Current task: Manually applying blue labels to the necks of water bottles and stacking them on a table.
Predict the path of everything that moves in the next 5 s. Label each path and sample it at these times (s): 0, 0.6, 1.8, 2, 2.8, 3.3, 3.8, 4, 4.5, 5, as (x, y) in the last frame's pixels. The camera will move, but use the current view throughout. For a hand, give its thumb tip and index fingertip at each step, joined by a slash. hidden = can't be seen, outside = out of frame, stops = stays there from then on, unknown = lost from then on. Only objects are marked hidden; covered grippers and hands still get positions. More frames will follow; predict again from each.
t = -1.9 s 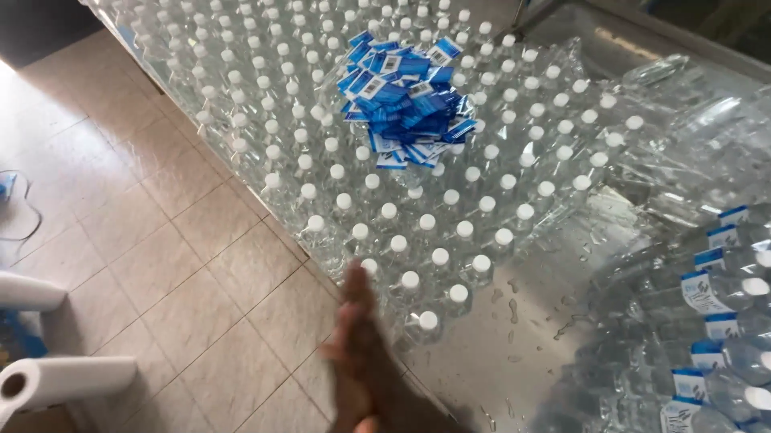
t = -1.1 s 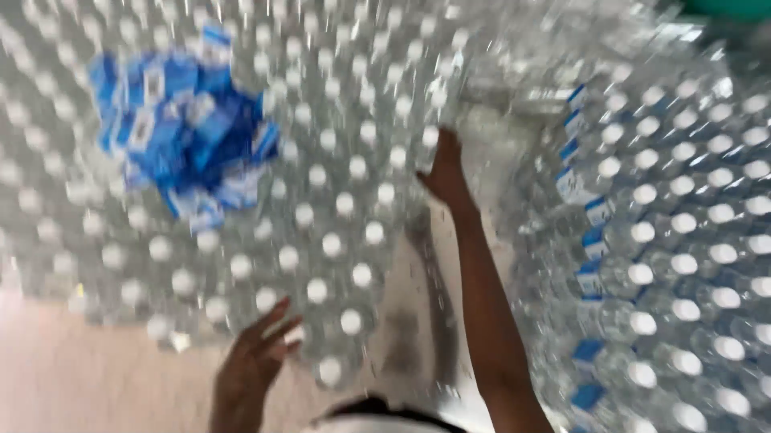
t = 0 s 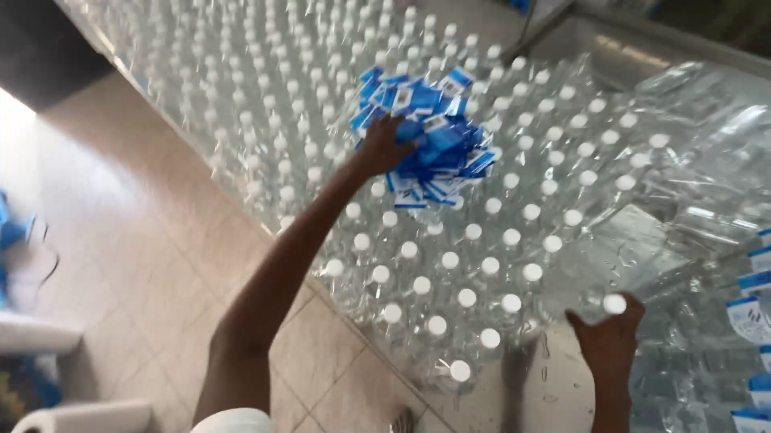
clear water bottle with white cap: (584, 308) (565, 384) (577, 386) stops
blue and white sleeve label: (388, 124) (403, 89) (480, 372) outside (541, 424) (524, 427) outside outside (604, 375) (603, 388)
left hand: (410, 134)/(406, 112) (390, 79)/(379, 82) (502, 392)/(491, 429) (522, 397)/(496, 432) (554, 418)/(555, 403) (514, 410)/(522, 394) (551, 424)/(563, 418) (538, 422)/(548, 418) (530, 421)/(533, 412) (558, 414)/(570, 405)
right hand: (566, 310)/(619, 295) (553, 383)/(602, 364) outside outside outside outside outside outside (598, 407)/(593, 403) (611, 423)/(609, 415)

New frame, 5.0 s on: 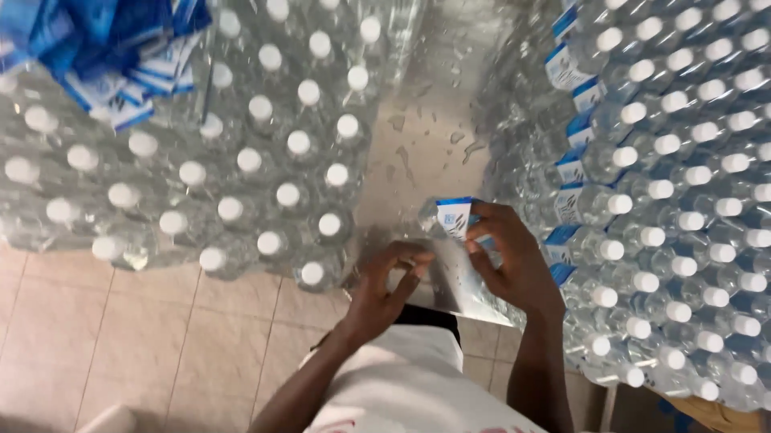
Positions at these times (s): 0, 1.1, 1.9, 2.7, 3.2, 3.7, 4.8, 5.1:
clear water bottle with white cap: (434, 225) (448, 216) (447, 215) (447, 218) (445, 216) (443, 218) (439, 207) (496, 151)
blue and white sleeve label: (454, 218) (446, 202) (446, 199) (446, 204) (442, 202) (430, 207) (434, 206) (494, 150)
left hand: (423, 266)/(430, 253) (437, 219)/(442, 193) (437, 223)/(432, 190) (433, 225)/(427, 192) (427, 221)/(428, 192) (413, 218)/(423, 193) (415, 190)/(419, 191) (474, 137)/(474, 139)
right hand: (468, 245)/(465, 239) (456, 240)/(460, 233) (471, 223)/(475, 194) (469, 225)/(477, 194) (472, 225)/(468, 201) (471, 230)/(467, 204) (448, 207)/(452, 190) (508, 151)/(514, 133)

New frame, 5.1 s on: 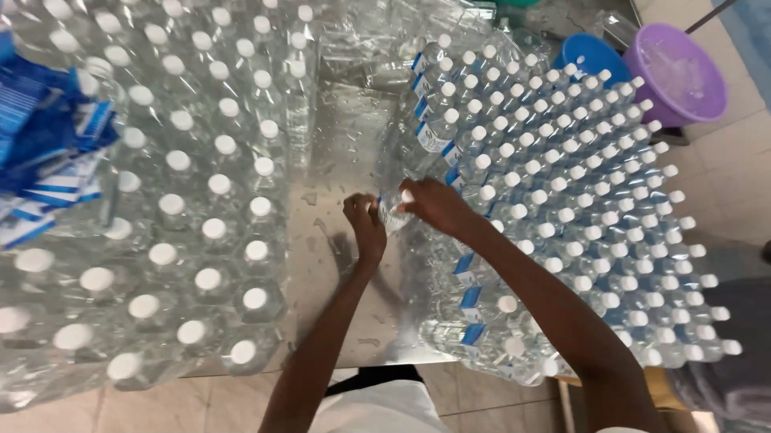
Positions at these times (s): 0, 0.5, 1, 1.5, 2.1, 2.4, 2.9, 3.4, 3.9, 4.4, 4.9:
clear water bottle with white cap: (393, 212) (440, 144) (431, 158) (433, 179) (440, 183) (445, 165) (435, 149) (423, 178) stops
blue and white sleeve label: (389, 210) (438, 143) (431, 157) (433, 178) (439, 184) (444, 165) (433, 148) (423, 178) (417, 179) stops
clear water bottle with white cap: (300, 107) (300, 107) (300, 107) (300, 107) (300, 107) (300, 107) (300, 107) (300, 107) (305, 99) (313, 120) (325, 177)
left hand: (373, 204)/(374, 205) (417, 163)/(419, 162) (408, 184)/(401, 175) (376, 344)/(378, 340) (363, 342)/(370, 340) (414, 234)/(409, 220) (425, 193)/(412, 168) (427, 279)/(419, 251) outside (80, 432)/(103, 401) outside
right hand: (401, 210)/(402, 195) (447, 165)/(450, 151) (447, 161)/(451, 148) (440, 158)/(447, 144) (445, 162)/(444, 146) (445, 164)/(446, 149) (449, 163)/(442, 148) (434, 163)/(427, 138) (298, 112)/(304, 55) (304, 122)/(326, 81) (323, 177)/(350, 135)

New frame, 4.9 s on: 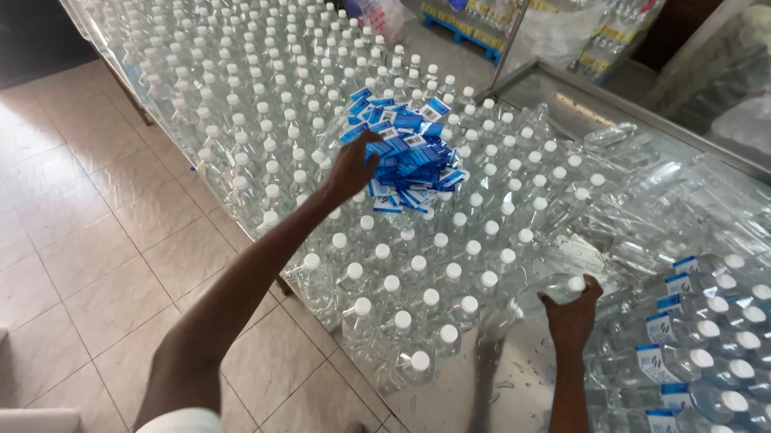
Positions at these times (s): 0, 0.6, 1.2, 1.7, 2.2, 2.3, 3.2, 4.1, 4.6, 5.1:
clear water bottle with white cap: (548, 296) (510, 387) (507, 412) (513, 408) stops
blue and white sleeve label: (365, 141) (383, 124) (410, 350) (453, 352) outside outside hidden outside outside outside
left hand: (378, 158)/(383, 142) (374, 128)/(383, 113) (383, 358)/(388, 346) (445, 365)/(439, 358) outside outside (521, 404)/outside outside outside outside
right hand: (541, 295)/(589, 280) (507, 392)/(564, 359) (504, 417)/(574, 388) (541, 431)/(603, 417) outside/(529, 411) (508, 428)/(513, 426) (514, 421)/outside outside outside outside

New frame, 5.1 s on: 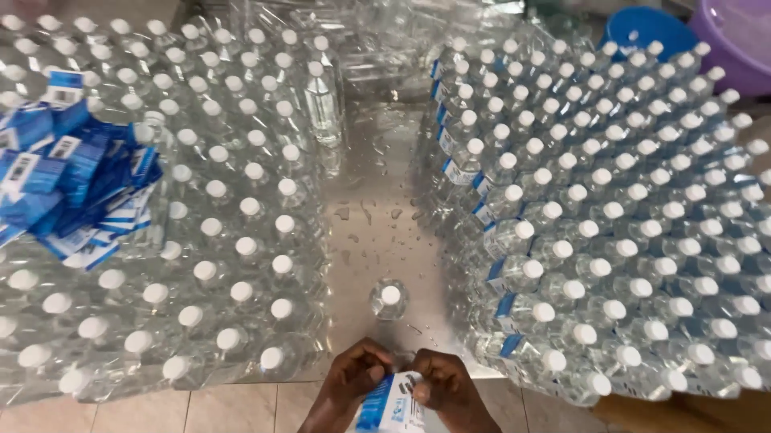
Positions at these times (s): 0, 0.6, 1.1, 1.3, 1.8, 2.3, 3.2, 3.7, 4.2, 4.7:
clear water bottle with white cap: (388, 300) (388, 300) (402, 303) (403, 308) (408, 320) (403, 321) (404, 331) (405, 317) (406, 306) (405, 302)
blue and white sleeve label: (393, 403) (376, 420) (405, 287) (408, 280) (403, 281) (399, 282) (388, 283) (384, 281) (388, 281) hidden
left hand: (385, 364)/(389, 362) (344, 388)/(357, 389) (385, 295)/(381, 296) (383, 285)/(386, 280) (377, 283)/(395, 261) (383, 279)/(397, 264) (379, 299)/(383, 267) (379, 293)/(380, 265) (375, 294)/(379, 267) (374, 298)/(378, 270)
right hand: (412, 381)/(405, 376) (378, 406)/(380, 399) (402, 310)/(404, 317) (399, 304)/(396, 309) (386, 311)/(383, 312) (406, 311)/(407, 302) (407, 302)/(414, 270) (405, 300)/(412, 268) (408, 302)/(413, 275) (404, 308)/(418, 276)

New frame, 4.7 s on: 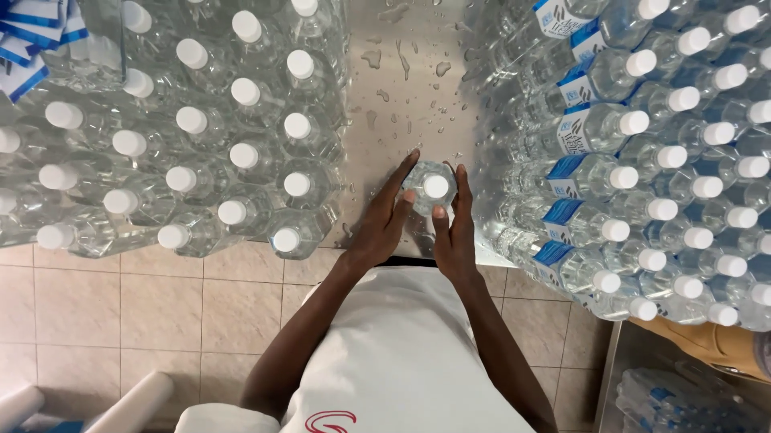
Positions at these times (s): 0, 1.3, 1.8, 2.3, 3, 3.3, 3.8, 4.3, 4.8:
clear water bottle with white cap: (431, 186) (427, 185) (426, 181) (423, 181) (451, 204) (477, 213) (416, 181) (481, 93) (523, 63)
blue and white sleeve label: hidden hidden hidden hidden (431, 202) (462, 215) (468, 152) (475, 90) (520, 62)
left hand: (407, 189)/(416, 154) (397, 184)/(412, 154) (389, 190)/(400, 165) (388, 179)/(396, 171) (417, 193)/(428, 186) (451, 192)/(456, 184) (385, 164)/(396, 159) (454, 83)/(457, 65) (491, 95)/(493, 65)
right hand: (440, 205)/(462, 167) (463, 192)/(451, 166) (435, 205)/(457, 169) (417, 210)/(452, 171) (415, 215)/(441, 197) (434, 221)/(482, 195) (415, 184)/(428, 153) (490, 82)/(503, 58) (540, 49)/(555, 28)

